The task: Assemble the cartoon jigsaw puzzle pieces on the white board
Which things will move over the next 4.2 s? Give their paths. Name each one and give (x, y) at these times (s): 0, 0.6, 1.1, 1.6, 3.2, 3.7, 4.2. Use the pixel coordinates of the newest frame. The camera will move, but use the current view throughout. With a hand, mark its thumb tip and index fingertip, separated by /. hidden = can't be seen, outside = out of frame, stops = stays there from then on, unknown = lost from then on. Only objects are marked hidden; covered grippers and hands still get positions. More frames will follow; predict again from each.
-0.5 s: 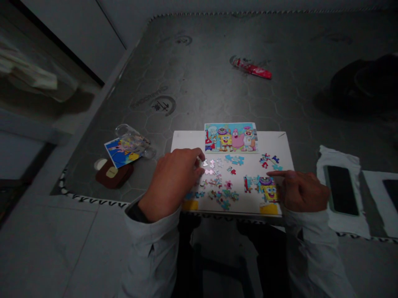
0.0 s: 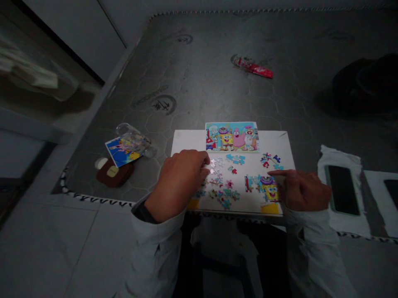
left hand: (206, 170)/(206, 165) (202, 171)/(205, 173) (203, 173)/(204, 173) (203, 171)/(206, 171) (171, 164)/(177, 158) (183, 169)/(189, 162) (189, 169)/(193, 164)

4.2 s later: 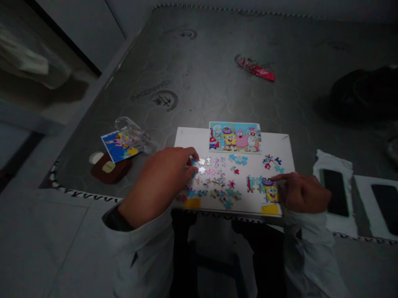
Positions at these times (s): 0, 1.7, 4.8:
left hand: (192, 167)/(195, 162) (198, 168)/(200, 172) (169, 189)/(175, 189)

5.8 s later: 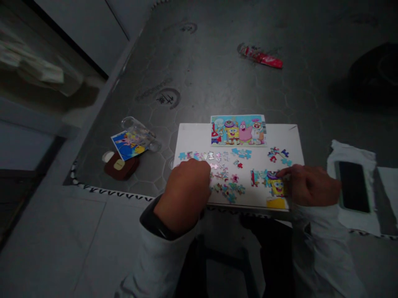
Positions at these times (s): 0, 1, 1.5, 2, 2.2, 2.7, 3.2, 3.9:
left hand: (200, 179)/(203, 181) (196, 182)/(200, 181) (197, 180)/(204, 184) (199, 182)/(200, 183) (203, 182)/(205, 181) (210, 180)/(215, 181) (259, 177)/(260, 175) (256, 175)/(254, 176)

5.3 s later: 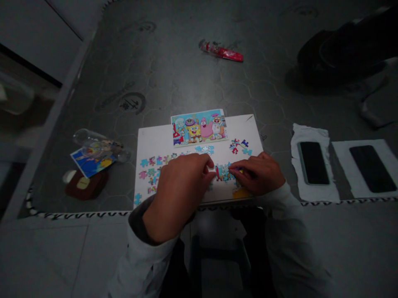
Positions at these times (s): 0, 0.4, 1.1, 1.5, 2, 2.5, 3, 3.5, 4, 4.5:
left hand: (211, 173)/(209, 170) (221, 182)/(219, 174) (222, 178)/(219, 178) (222, 170)/(219, 172) (221, 169)/(218, 172) (206, 165)/(205, 165) (192, 166)/(192, 164) stops

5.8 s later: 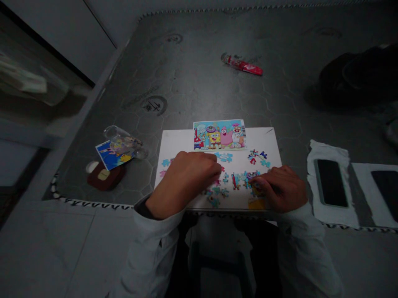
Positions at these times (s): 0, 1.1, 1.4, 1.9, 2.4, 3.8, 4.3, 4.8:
left hand: (213, 172)/(211, 177) (185, 163)/(193, 161) (182, 165)/(192, 163) (178, 169)/(181, 165) (164, 164)/(169, 160) (163, 174)/(170, 172) (158, 190)/(147, 183) (160, 193)/(149, 185)

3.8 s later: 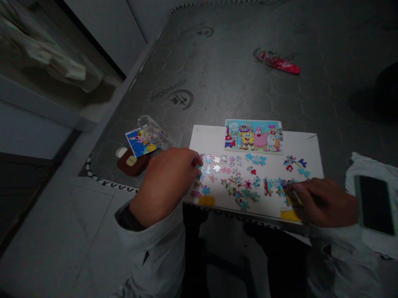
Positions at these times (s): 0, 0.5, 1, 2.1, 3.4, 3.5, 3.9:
light blue jigsaw piece: hidden (187, 191) (187, 191) (225, 177) (208, 149) (208, 146) (205, 141)
left hand: (194, 168)/(199, 167) (185, 183)/(175, 174) (186, 186)/(176, 177) (218, 178)/(223, 176) (204, 151)/(205, 149) (203, 148)/(205, 145) (201, 142)/(205, 139)

